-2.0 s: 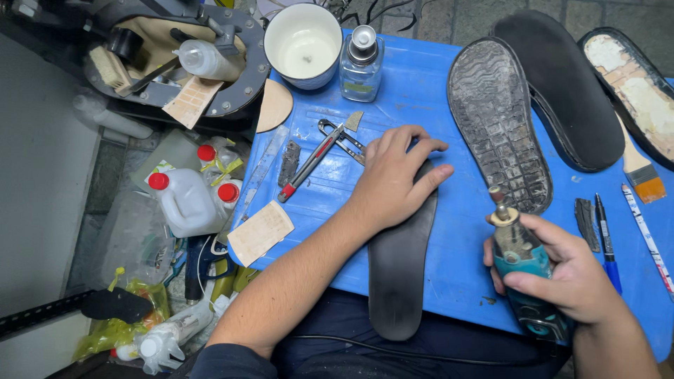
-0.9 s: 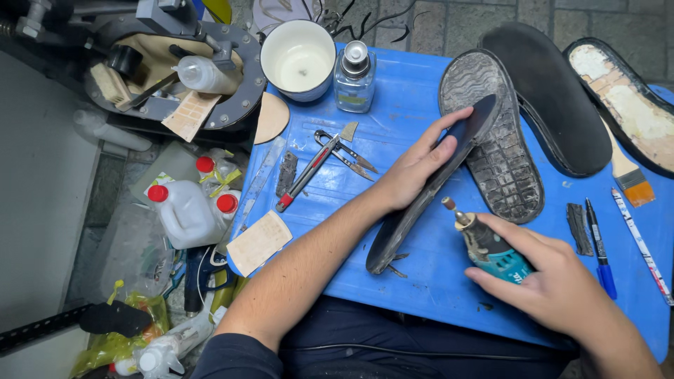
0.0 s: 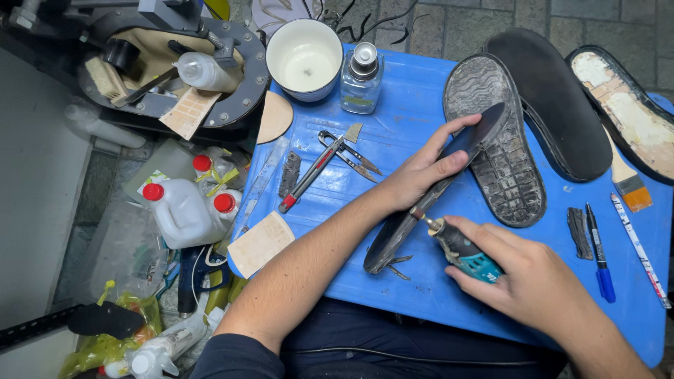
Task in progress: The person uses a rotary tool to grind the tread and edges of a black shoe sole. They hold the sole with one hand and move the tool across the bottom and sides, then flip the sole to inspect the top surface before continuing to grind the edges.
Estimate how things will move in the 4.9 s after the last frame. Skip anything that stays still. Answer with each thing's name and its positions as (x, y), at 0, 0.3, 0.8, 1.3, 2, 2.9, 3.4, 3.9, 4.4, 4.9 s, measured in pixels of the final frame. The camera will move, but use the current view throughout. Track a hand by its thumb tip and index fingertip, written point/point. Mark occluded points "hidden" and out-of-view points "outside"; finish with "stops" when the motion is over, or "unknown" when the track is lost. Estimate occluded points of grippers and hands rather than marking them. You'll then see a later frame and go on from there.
teal rotary tool: (479, 264) (482, 267) (486, 269) (488, 261) (486, 261) (494, 257) (473, 275) (472, 277) (477, 272) (471, 276)
right hand: (451, 276)/(445, 216) (456, 278)/(449, 220) (455, 279)/(453, 220) (457, 270)/(459, 215) (456, 270)/(458, 217) (467, 265)/(476, 211) (447, 284)/(445, 229) (447, 286)/(444, 232) (449, 279)/(451, 228) (444, 285)/(443, 233)

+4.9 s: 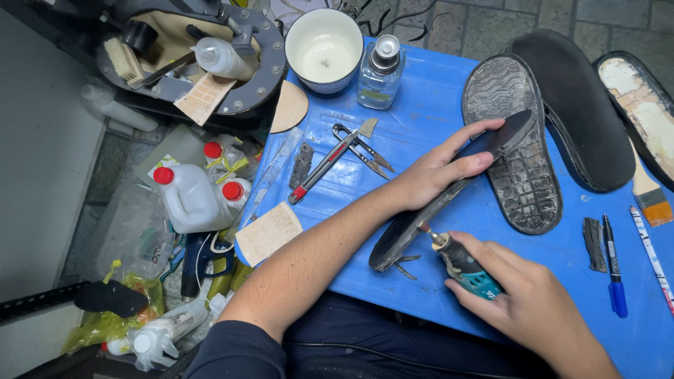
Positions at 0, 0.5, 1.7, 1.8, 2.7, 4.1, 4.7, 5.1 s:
teal rotary tool: (479, 281) (476, 284) (470, 288) (465, 294) (472, 304) (475, 299) (464, 314) (466, 315)
left hand: (486, 159)/(503, 123) (487, 159)/(502, 123) (483, 157)/(501, 122) (484, 156)/(501, 123) (475, 142)/(490, 109) (481, 150)/(492, 113) stops
right hand: (450, 289)/(453, 236) (449, 292)/(450, 240) (443, 294)/(443, 243) (441, 299)/(439, 246) (445, 312)/(440, 258) (452, 309)/(446, 252) (444, 327)/(430, 267) (446, 324)/(434, 267)

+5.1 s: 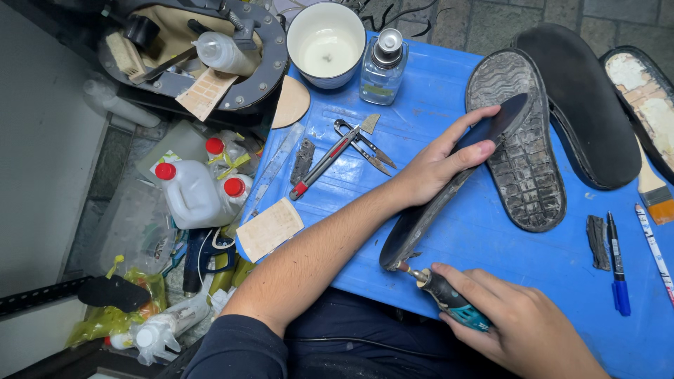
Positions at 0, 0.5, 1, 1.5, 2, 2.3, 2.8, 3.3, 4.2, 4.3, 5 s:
black shoe sole: (454, 185) (451, 185) (467, 178) (463, 154) (479, 135) stops
teal rotary tool: (468, 313) (462, 317) (578, 276) (560, 273) (520, 273) (511, 265) (499, 266) (490, 269) (495, 271) stops
left hand: (487, 148)/(498, 108) (483, 147)/(494, 109) (503, 197)/(482, 106) (478, 197)/(464, 126) (481, 170)/(485, 106) (476, 167)/(482, 104) stops
right hand: (448, 322)/(436, 264) (443, 328)/(427, 269) (609, 271)/(566, 213) (581, 266)/(544, 207) (487, 286)/(491, 222) (479, 274)/(483, 216) (470, 274)/(470, 218) (463, 277)/(460, 224) (464, 276)/(461, 220) (472, 271)/(470, 220) (465, 272)/(470, 221)

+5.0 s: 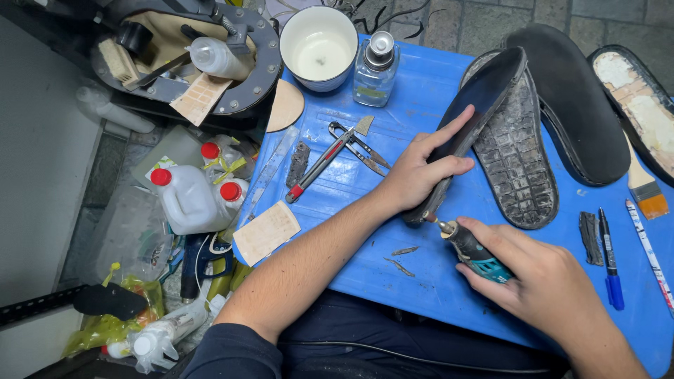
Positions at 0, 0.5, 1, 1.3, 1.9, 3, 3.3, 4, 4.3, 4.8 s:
right hand: (458, 272)/(461, 221) (459, 274)/(457, 222) (459, 277)/(458, 221) (460, 277)/(459, 222) (463, 277)/(460, 224) (459, 278)/(456, 225) (458, 278)/(455, 227) (456, 276)/(454, 226) (455, 278)/(452, 227) (470, 275)/(476, 223)

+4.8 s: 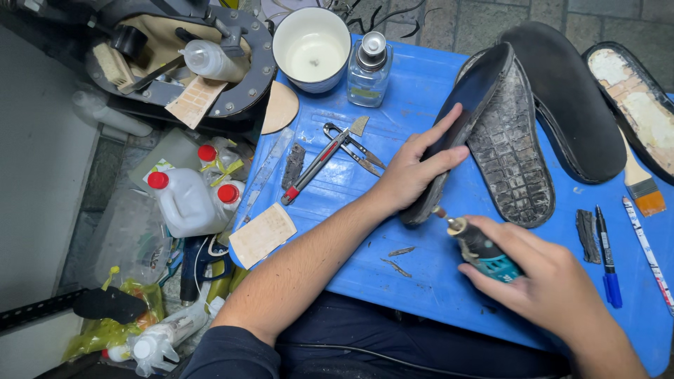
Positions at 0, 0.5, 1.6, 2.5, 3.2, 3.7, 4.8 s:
black shoe sole: (456, 134) (499, 155) (546, 142) (419, 259) (416, 267) (415, 266) (398, 268)
teal rotary tool: (495, 263) (570, 246) (567, 253) (552, 262) (536, 254) (531, 253) (518, 261)
left hand: (462, 152)/(460, 104) (470, 189)/(477, 132) (501, 163)/(577, 92) (459, 226)/(487, 191) (462, 230)/(478, 196) (460, 229)/(477, 198) (461, 167)/(449, 210)
right hand: (467, 274)/(473, 222) (608, 237)/(573, 201) (604, 240)/(564, 193) (520, 255)/(524, 214) (496, 255)/(497, 209) (493, 254)/(495, 207) (487, 271)/(487, 218)

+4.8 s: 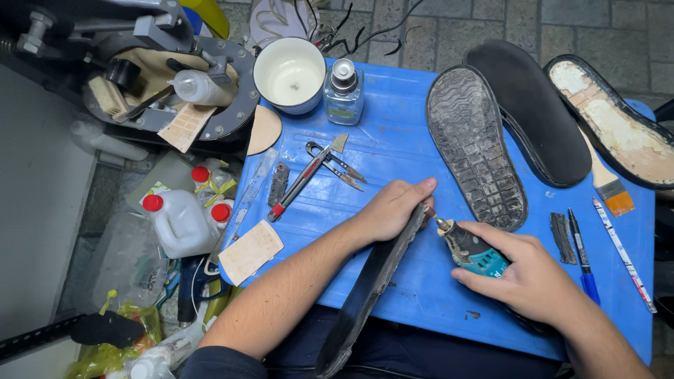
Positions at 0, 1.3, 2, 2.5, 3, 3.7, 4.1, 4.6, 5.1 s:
teal rotary tool: (488, 267) (484, 273) (486, 272) (485, 273) (485, 278) (479, 280) stops
right hand: (459, 279)/(458, 227) (454, 287)/(453, 235) (458, 287)/(452, 230) (454, 288)/(450, 232) (455, 290)/(451, 240) (450, 296)/(448, 242) stops

